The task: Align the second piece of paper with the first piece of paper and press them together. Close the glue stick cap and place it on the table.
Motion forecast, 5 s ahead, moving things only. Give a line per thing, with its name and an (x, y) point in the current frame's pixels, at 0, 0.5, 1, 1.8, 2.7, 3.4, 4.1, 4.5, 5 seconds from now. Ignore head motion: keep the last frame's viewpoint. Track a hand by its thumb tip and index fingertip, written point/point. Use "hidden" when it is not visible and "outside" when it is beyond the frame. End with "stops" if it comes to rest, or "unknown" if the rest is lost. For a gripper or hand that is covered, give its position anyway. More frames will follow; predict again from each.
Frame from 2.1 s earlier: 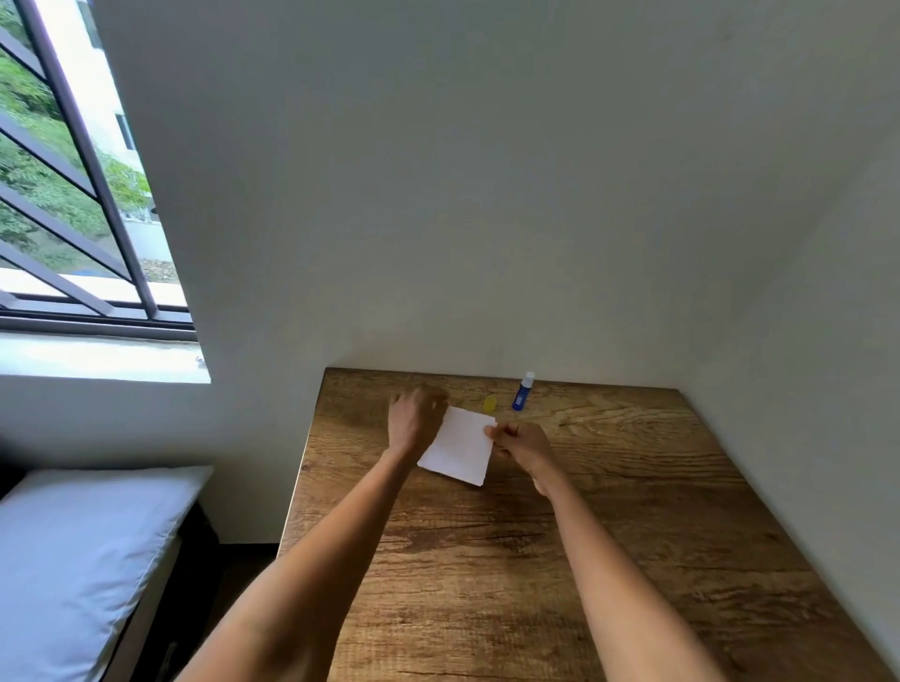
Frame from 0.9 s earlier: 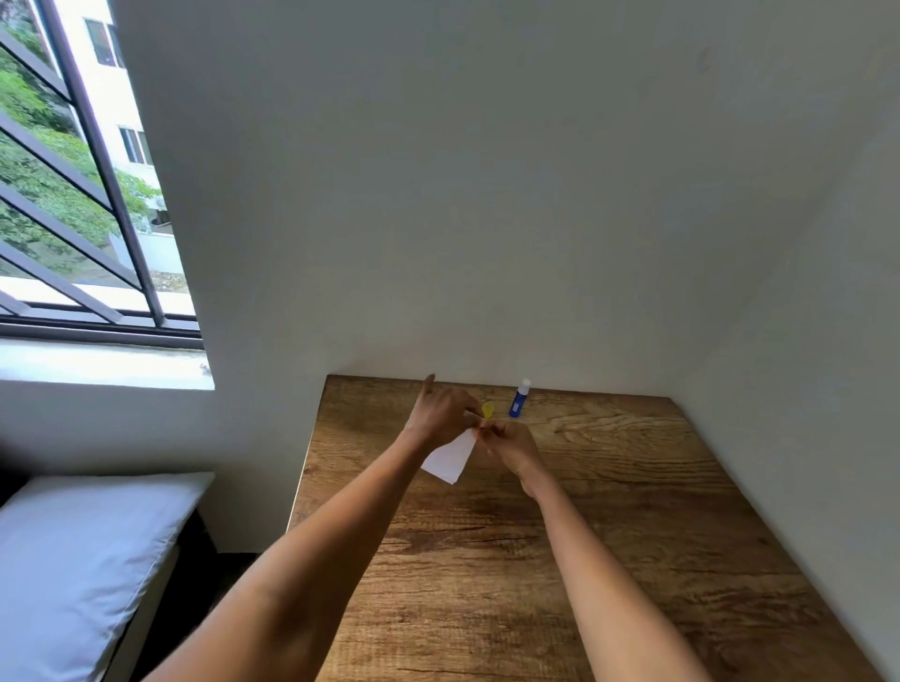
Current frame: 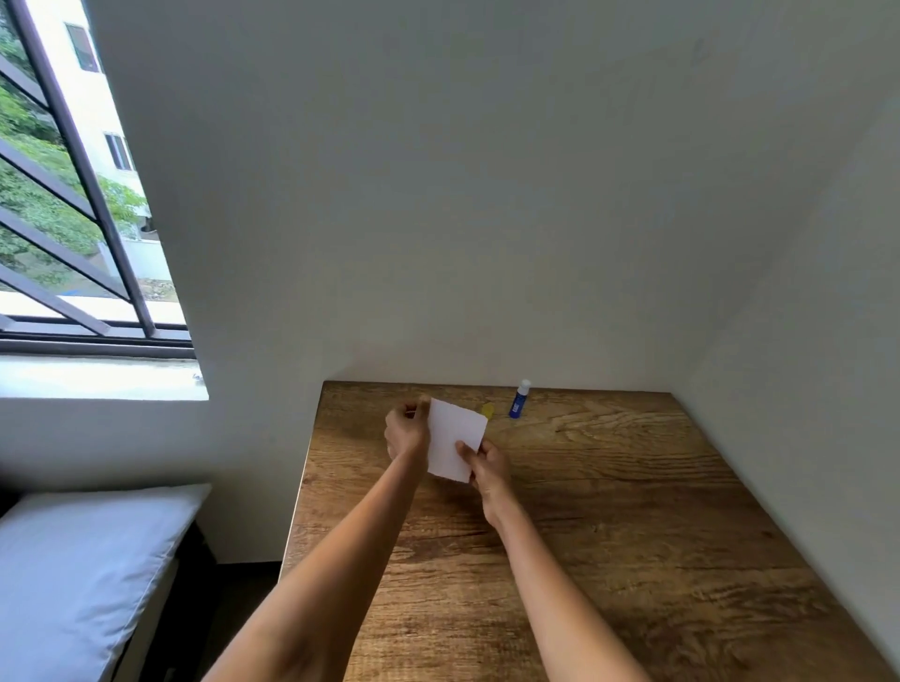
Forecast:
white square paper: (453, 439) (477, 438) (577, 435) (588, 424) stops
blue glue stick: (519, 399) (519, 399) (519, 399) (519, 399) (516, 393) (515, 387) (491, 355) (479, 343) (474, 347)
left hand: (425, 393)/(424, 407) (458, 425)/(450, 433) (544, 430)/(548, 428) (562, 419)/(561, 408) (521, 395)/(514, 384) (519, 388)/(524, 377) (495, 354)/(500, 343) (481, 339)/(486, 328) (478, 343)/(484, 331)
right hand: (454, 441)/(460, 438) (497, 433)/(492, 437) (602, 442)/(608, 446) (611, 424)/(614, 425) (513, 403)/(512, 391) (497, 407)/(510, 408) (477, 375)/(483, 378) (464, 361)/(474, 365) (459, 366)/(463, 375)

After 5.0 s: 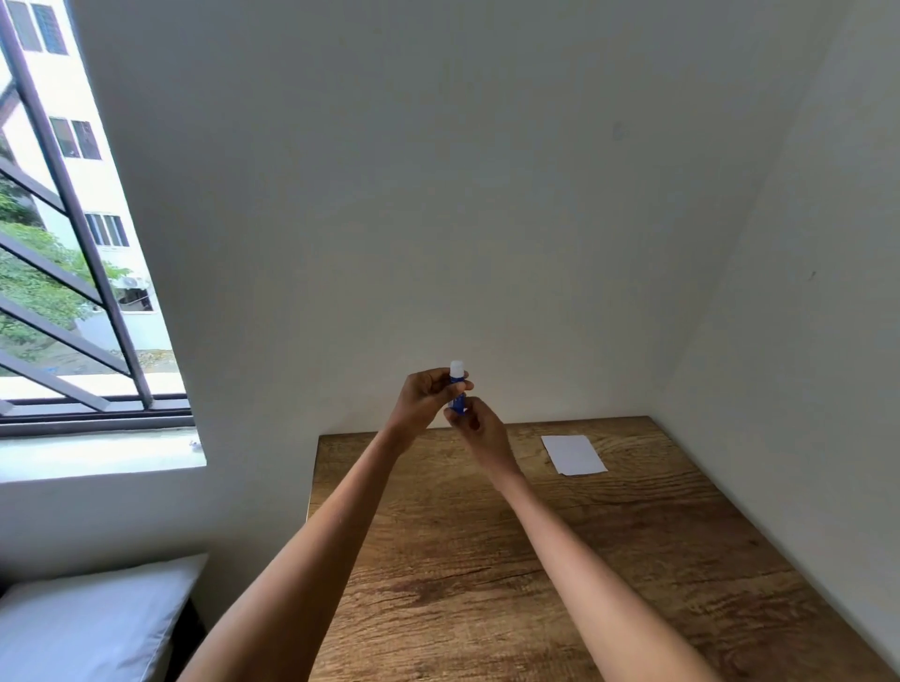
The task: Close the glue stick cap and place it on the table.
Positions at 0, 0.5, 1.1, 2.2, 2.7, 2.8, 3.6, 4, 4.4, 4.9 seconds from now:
blue glue stick: (458, 389) (460, 394) (462, 397) (459, 409) (453, 408) (451, 408) (448, 415) (456, 425) (477, 425) (484, 418)
left hand: (461, 385)/(466, 374) (463, 390)/(466, 380) (468, 395)/(472, 381) (464, 404)/(467, 391) (458, 406)/(461, 392) (454, 406)/(458, 392) (450, 412)/(455, 399) (458, 425)/(462, 411) (481, 425)/(484, 412) (488, 420)/(490, 406)
right hand: (446, 408)/(451, 416) (449, 412)/(454, 425) (452, 414)/(465, 420) (443, 425)/(454, 429) (444, 426)/(447, 428) (443, 428)/(444, 430) (436, 432)/(440, 436) (438, 438)/(453, 445) (462, 438)/(474, 440) (474, 432)/(483, 432)

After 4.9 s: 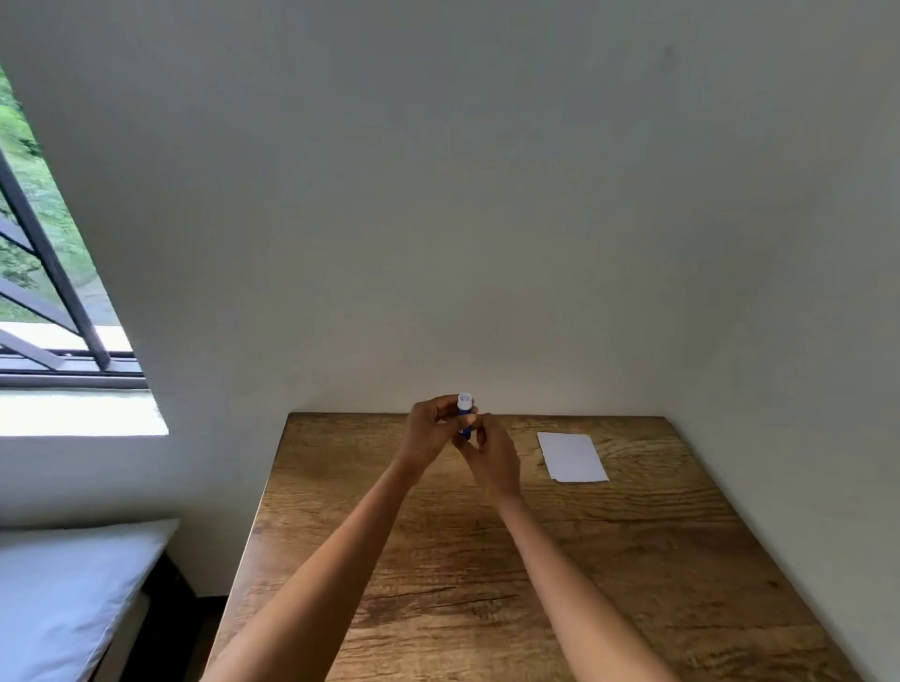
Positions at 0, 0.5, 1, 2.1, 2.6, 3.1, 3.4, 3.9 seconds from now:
blue glue stick: (465, 415) (461, 406) (463, 401) (444, 421) (463, 430) (484, 428) (497, 431) (491, 433)
yellow glue stick cap: (462, 447) (462, 447) (462, 447) (463, 394) (467, 407) (487, 409) (497, 417) (492, 420)
left hand: (470, 419)/(474, 402) (466, 408)/(467, 391) (467, 406)/(473, 392) (449, 422)/(453, 410) (470, 426)/(470, 418) (491, 423)/(491, 413) (500, 429)/(497, 416) (494, 438)/(492, 420)
right hand: (453, 431)/(463, 432) (452, 424)/(458, 423) (456, 417)/(460, 415) (461, 389)/(467, 390) (465, 406)/(465, 398) (491, 416)/(491, 401) (498, 437)/(494, 426) (493, 438)/(489, 433)

